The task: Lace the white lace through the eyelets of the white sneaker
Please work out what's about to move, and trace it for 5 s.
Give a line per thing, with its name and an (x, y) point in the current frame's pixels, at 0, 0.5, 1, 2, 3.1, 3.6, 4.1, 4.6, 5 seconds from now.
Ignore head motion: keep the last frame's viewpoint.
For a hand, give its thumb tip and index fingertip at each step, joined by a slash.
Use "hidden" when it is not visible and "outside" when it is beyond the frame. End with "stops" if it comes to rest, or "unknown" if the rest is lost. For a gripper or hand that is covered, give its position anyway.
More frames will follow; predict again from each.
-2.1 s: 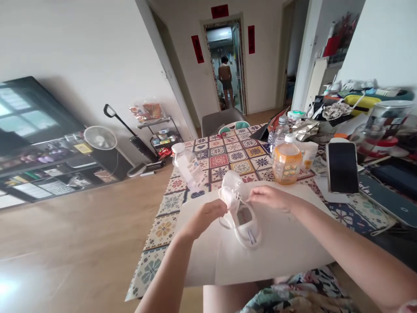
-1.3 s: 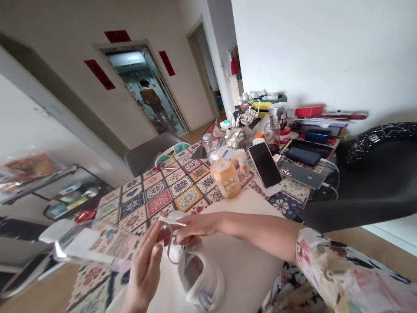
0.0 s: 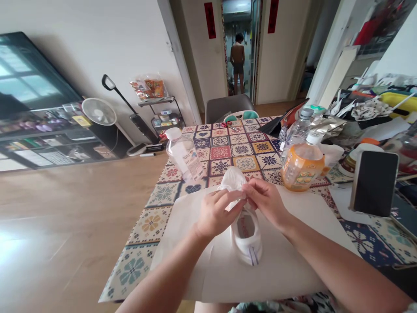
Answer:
white shoelace: (242, 197) (240, 199) (239, 198) (242, 208) (240, 204) (239, 200) (238, 206) (237, 204) (241, 203)
left hand: (242, 201)/(242, 194) (238, 198)/(239, 201) (235, 193)/(233, 203) (216, 217)/(211, 218) (227, 203)/(222, 208) (232, 209)/(229, 212) (237, 210)/(234, 204) (241, 208)/(233, 198) (244, 209)/(233, 204)
right hand: (242, 186)/(246, 196) (241, 201)/(239, 196) (243, 206)/(245, 208) (279, 207)/(284, 218) (249, 196)/(246, 202) (246, 192)/(243, 200) (238, 201)/(240, 197) (238, 204)/(239, 203) (239, 196)/(242, 200)

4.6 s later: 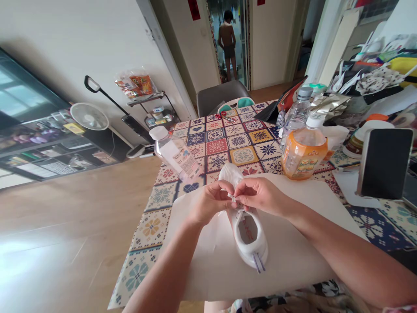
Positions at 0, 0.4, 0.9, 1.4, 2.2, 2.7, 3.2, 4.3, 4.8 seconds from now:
white shoelace: (235, 203) (239, 201) (238, 206) (237, 202) (234, 209) (240, 207) (246, 216) (243, 217) (247, 218)
left hand: (239, 207)/(231, 196) (242, 207)/(231, 202) (243, 207)/(231, 203) (242, 205)/(234, 199) (240, 207)/(236, 206) (237, 201)/(230, 194) (232, 193)/(231, 192) (242, 220)/(239, 216) (244, 221)/(240, 219)
right hand: (236, 203)/(237, 201) (236, 194)/(240, 197) (236, 194)/(241, 195) (242, 206)/(245, 208) (240, 209)/(234, 214) (255, 226)/(265, 235) (253, 227)/(254, 223) (255, 213)/(250, 214) (253, 217)/(252, 218)

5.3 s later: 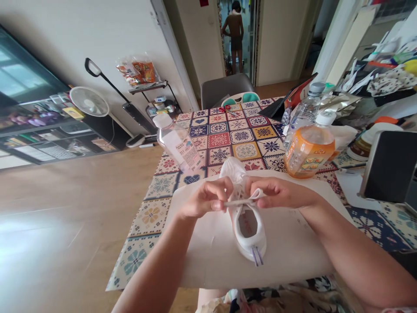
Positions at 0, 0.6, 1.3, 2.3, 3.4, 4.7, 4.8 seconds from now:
white shoelace: (242, 202) (237, 194) (240, 193) (243, 194) (244, 206) (240, 200) (241, 199)
left hand: (226, 209)/(221, 213) (229, 193)/(228, 191) (247, 192)/(240, 193) (212, 169)/(209, 173) (232, 217)/(229, 219) (241, 201)/(238, 201) (243, 201)/(239, 192)
right hand: (259, 207)/(260, 208) (261, 165)/(255, 168) (245, 184)/(248, 189) (273, 160)/(276, 168) (253, 190)/(262, 207) (241, 197)/(243, 194) (241, 199)/(246, 196)

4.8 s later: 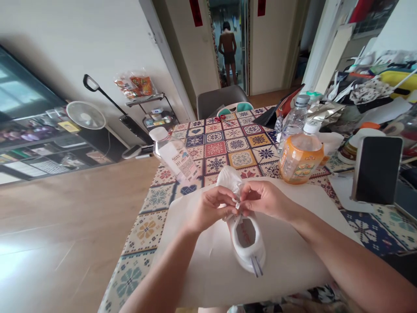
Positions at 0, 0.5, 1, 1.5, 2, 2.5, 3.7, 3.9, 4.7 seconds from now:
white shoelace: (237, 209) (237, 210) (235, 213) (236, 212) (237, 214) (232, 220) (237, 208) (241, 221) (242, 225)
left hand: (239, 211)/(235, 201) (244, 210)/(235, 206) (242, 209)/(232, 207) (240, 208)/(233, 205) (238, 207)/(235, 210) (239, 207)/(234, 213) (231, 199)/(233, 202) (239, 211)/(233, 212) (239, 223)/(242, 221)
right hand: (237, 208)/(242, 205) (238, 206)/(242, 209) (241, 208)/(244, 207) (243, 206)/(240, 209) (241, 215)/(239, 214) (239, 213)/(235, 215) (242, 236)/(245, 239) (238, 222)/(240, 222) (247, 212)/(255, 221)

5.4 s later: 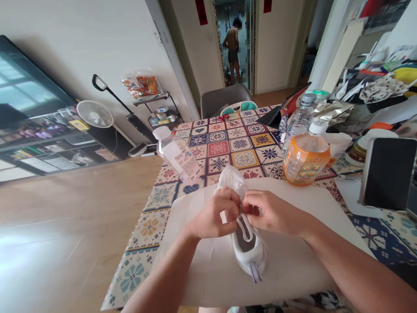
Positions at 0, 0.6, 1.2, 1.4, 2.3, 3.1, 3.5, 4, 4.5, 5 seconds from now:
white shoelace: (244, 223) (235, 216) (236, 212) (235, 209) (237, 204) (243, 196) (237, 211) (235, 215) (240, 216) (237, 212)
left hand: (239, 223)/(235, 227) (225, 221)/(223, 221) (197, 195)/(196, 196) (236, 207)/(236, 194) (238, 202)/(236, 204) (208, 183)/(205, 189) (224, 211)/(219, 213) (225, 222)/(221, 223) (226, 220)/(225, 221) (227, 211)/(226, 214)
right hand: (247, 218)/(250, 219) (244, 224)/(248, 226) (276, 161)/(272, 168) (246, 189)/(247, 194) (243, 209)/(241, 209) (273, 174)/(271, 184) (255, 200)/(264, 204) (248, 222)/(254, 215) (261, 225)/(259, 219) (261, 213)/(256, 212)

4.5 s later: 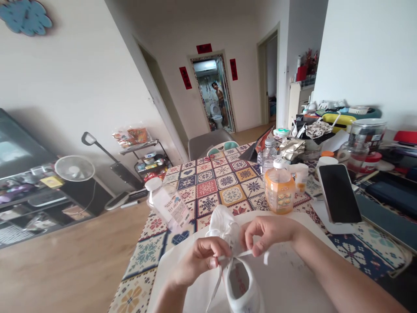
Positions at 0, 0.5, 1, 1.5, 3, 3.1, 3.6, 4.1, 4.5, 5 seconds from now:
white shoelace: (232, 257) (228, 254) (233, 256) (232, 257) (231, 257) (230, 257) (230, 255) (231, 248) (231, 250) (232, 247)
left hand: (218, 265)/(218, 267) (219, 254)/(220, 259) (222, 253)/(221, 258) (221, 254)/(220, 258) (224, 254)/(222, 258) (224, 254)/(223, 256) (230, 261)/(226, 253) (233, 253)/(225, 250) (235, 258)/(226, 255) (232, 253)/(220, 254)
right hand: (252, 263)/(251, 257) (248, 249)/(246, 250) (254, 225)/(267, 230) (263, 227)/(278, 228) (252, 267)/(251, 261) (252, 268)/(248, 258) (229, 247)/(229, 246) (229, 257)/(231, 249) (228, 251)/(230, 243) (235, 254)/(233, 245)

